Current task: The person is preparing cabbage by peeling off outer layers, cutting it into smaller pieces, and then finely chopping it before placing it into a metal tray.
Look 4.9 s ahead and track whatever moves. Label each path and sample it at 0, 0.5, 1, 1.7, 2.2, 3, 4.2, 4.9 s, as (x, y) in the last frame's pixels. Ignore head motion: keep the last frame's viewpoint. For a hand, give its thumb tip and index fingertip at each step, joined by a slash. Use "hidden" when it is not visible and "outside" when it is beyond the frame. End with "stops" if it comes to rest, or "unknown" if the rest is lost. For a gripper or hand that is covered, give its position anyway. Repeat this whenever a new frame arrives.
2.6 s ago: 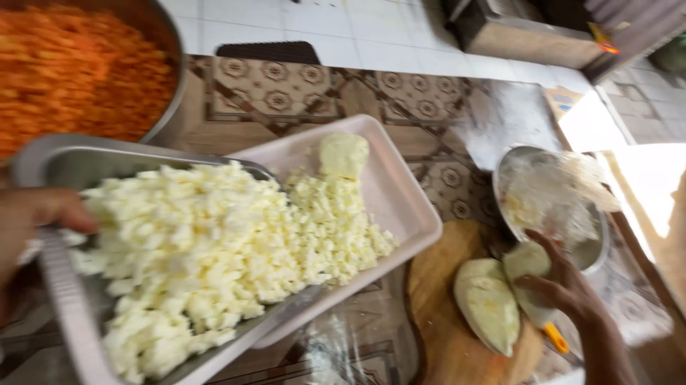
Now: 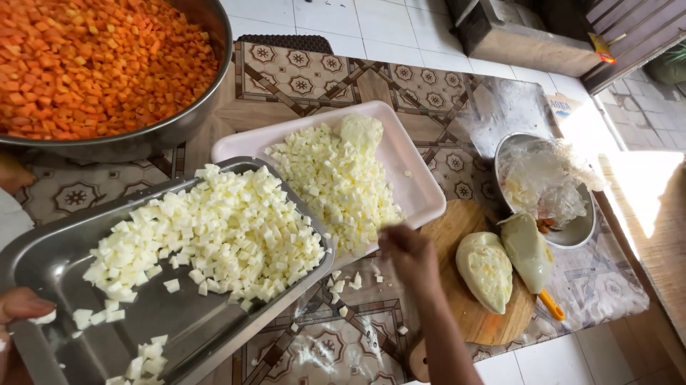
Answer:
rectangular metal tray: (166, 280) (173, 283) (179, 287) (174, 278) (187, 274) (185, 276) (189, 272) (172, 281)
diced cabbage pile: (220, 235) (225, 238) (229, 239) (220, 230) (232, 224) (232, 227) (232, 222) (224, 232)
left hand: (40, 313)/(50, 312) (60, 317)/(117, 325) (68, 323)/(73, 325) (66, 321)/(65, 327) (76, 317)/(78, 316) (77, 317)/(82, 316) (79, 317)/(79, 316) (59, 323)/(108, 305)
right hand: (383, 242)/(377, 228) (341, 291)/(357, 268) (360, 263)/(353, 264) (331, 288)/(319, 272) (367, 227)/(361, 216) (383, 224)/(386, 204) (321, 304)/(307, 291) (364, 235)/(361, 226)

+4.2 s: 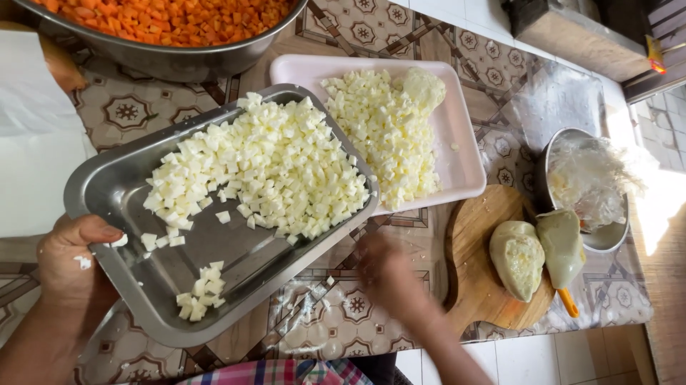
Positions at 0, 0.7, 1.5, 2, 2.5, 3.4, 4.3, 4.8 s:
rectangular metal tray: (220, 211) (207, 217) (239, 198) (268, 181) (330, 91) (322, 67) (360, 64) (366, 55)
diced cabbage pile: (268, 169) (262, 177) (286, 164) (308, 151) (341, 101) (361, 62) (398, 64) (369, 74)
small cut cabbage chunk: (423, 90) (423, 90) (423, 90) (423, 90) (423, 90) (450, 99) (519, 200) (519, 200)
left hand: (112, 237)/(112, 235) (99, 238)/(144, 229) unknown
right hand: (358, 264)/(345, 249) (410, 205)/(407, 195) (344, 162)/(348, 136) (380, 170)/(375, 132) (365, 162)/(363, 135) (442, 91)/(444, 83) (453, 108)/(456, 81) (376, 86)/(389, 74)

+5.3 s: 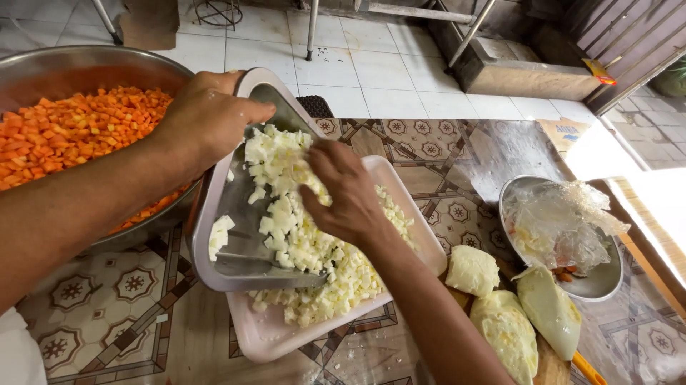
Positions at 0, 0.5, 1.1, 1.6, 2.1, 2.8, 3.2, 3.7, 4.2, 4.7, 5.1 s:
rectangular metal tray: (263, 192) (277, 187) (280, 196) (289, 192) (247, 185) (270, 169) (278, 169) (260, 182) (272, 190) (271, 195) (274, 190)
diced cabbage pile: (298, 209) (314, 245) (319, 240) (325, 233) (321, 246) (316, 261) stops
left hand: (272, 109)/(238, 76) (282, 122)/(263, 96) (290, 128)/(305, 130) (291, 141)/(303, 116) (255, 138)/(271, 117) (259, 104)/(272, 85) (251, 110)/(264, 93) (226, 147)/(252, 93) (203, 169)/(247, 107) (193, 176)/(232, 110) (191, 176)/(226, 110)
right hand: (301, 187)/(302, 163) (304, 202)/(320, 200) (338, 228)/(347, 212) (356, 199)/(356, 179) (312, 175)/(318, 154) (261, 173)/(262, 153) (257, 209)/(257, 201) (311, 203)/(315, 198) (272, 210)/(269, 203) (315, 185)/(327, 170) (289, 202)/(292, 198)

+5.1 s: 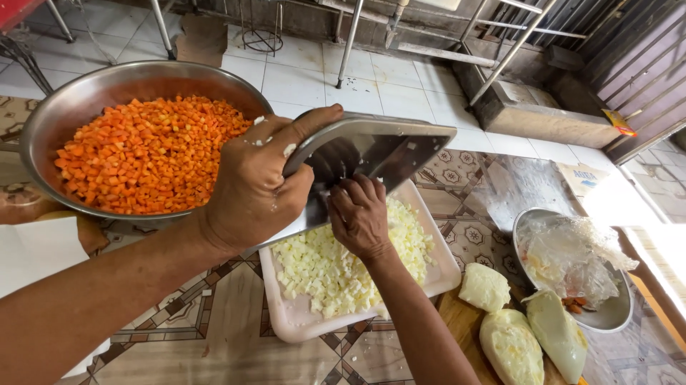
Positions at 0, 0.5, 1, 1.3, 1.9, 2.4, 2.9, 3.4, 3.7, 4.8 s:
rectangular metal tray: (348, 173) (336, 176) (314, 166) (290, 170) outside outside outside outside outside outside
small cut cabbage chunk: (485, 287) (485, 287) (485, 287) (485, 287) (485, 287) (485, 287) (486, 280) (489, 278) (446, 304) outside
left hand: (288, 157)/(329, 110) (284, 161)/(325, 110) (256, 151)/(282, 98) (217, 144)/(212, 166) outside outside (115, 378)/(105, 348) (115, 376)/(113, 350) (105, 384)/(111, 359) (111, 377)/(107, 357)
right hand: (333, 200)/(336, 196) (374, 173)/(383, 171) (374, 217)/(380, 217) (402, 220)/(403, 206) (418, 342)/(409, 333) (461, 266)/(475, 251) (477, 289)/(490, 266) (488, 253)/(489, 241) (444, 305)/(437, 269) (474, 367)/(516, 331)

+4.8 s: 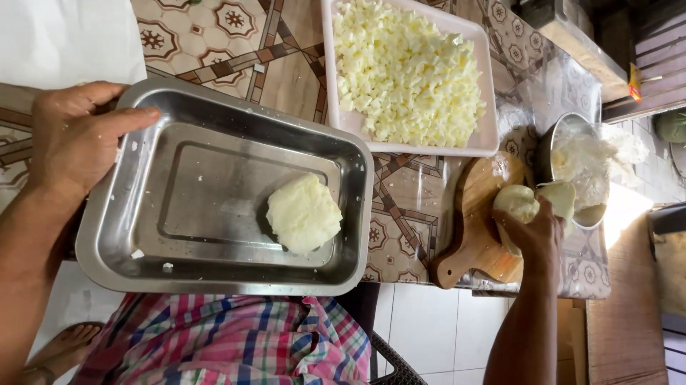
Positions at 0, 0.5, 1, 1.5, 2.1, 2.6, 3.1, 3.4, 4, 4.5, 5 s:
rectangular metal tray: (230, 190) (231, 195) (229, 195) (224, 197) (218, 199) (224, 197) (218, 204) (216, 203) (213, 189) (211, 194) (209, 197)
rough oval cabbage piece: (516, 210) (513, 214) (515, 213) (513, 210) (503, 211) (483, 220) (221, 170) (191, 185) (194, 205) stops
smooth tapered cabbage piece: (557, 203) (557, 203) (557, 203) (557, 203) (557, 203) (557, 203) (557, 203) (557, 203) (535, 219) (532, 232) (516, 248)
left hand: (158, 115)/(149, 93) (158, 117)/(148, 96) (158, 117)/(149, 98) (156, 114)/(145, 91) (146, 121)/(135, 101) (158, 114)/(149, 94) (152, 117)/(147, 101) (137, 121)/(136, 114) (141, 118)/(116, 90) unknown
right hand: (497, 214)/(540, 198) (493, 207)/(533, 190) (494, 199)/(534, 188) (497, 205)/(529, 186) (493, 207)/(515, 190) (502, 228)/(500, 206) (221, 203)/(226, 133) (234, 215)/(228, 129) (523, 203)/(561, 193) (529, 216)/(545, 209) (548, 255)/(523, 198)

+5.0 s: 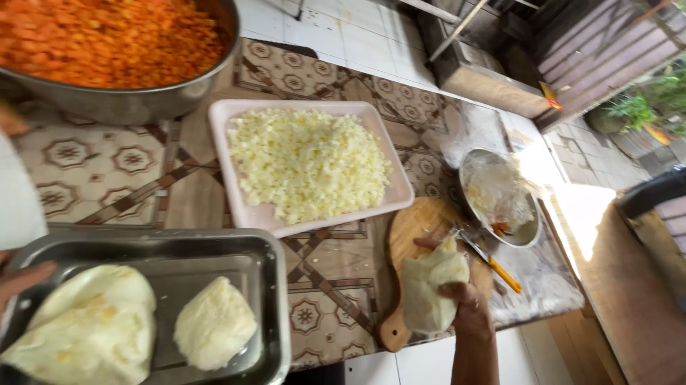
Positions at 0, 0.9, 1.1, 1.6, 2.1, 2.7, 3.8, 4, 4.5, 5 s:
rectangular metal tray: (145, 315) (188, 305) stops
smooth tapered cabbage piece: (432, 289) (218, 340) (225, 335) (178, 274) (203, 258) stops
orange-handled knife: (490, 261) (490, 261) (490, 261) (490, 261) (490, 261) (490, 261) (472, 251) (477, 272) (469, 278) (468, 276)
small cabbage peel scrap: hidden (169, 285) (136, 280) (43, 278) (80, 279) hidden hidden hidden hidden hidden
left hand: (49, 262)/(47, 258) (154, 296)/(169, 304) (128, 292)/(137, 303) (39, 295)/(56, 299) (82, 295)/(91, 275) (142, 282)/(148, 269) (309, 223)/(337, 211) (308, 202)/(337, 199) (428, 253)/(427, 257) (447, 262)/(446, 262)
right hand: (444, 292)/(419, 242) (179, 380)/(160, 332) (184, 384)/(155, 313) (139, 311)/(131, 262) (62, 314)/(50, 307) (205, 280)/(196, 280) (481, 259)/(483, 259) (486, 278)/(487, 274) (473, 286)/(468, 288) (470, 284)/(470, 294)

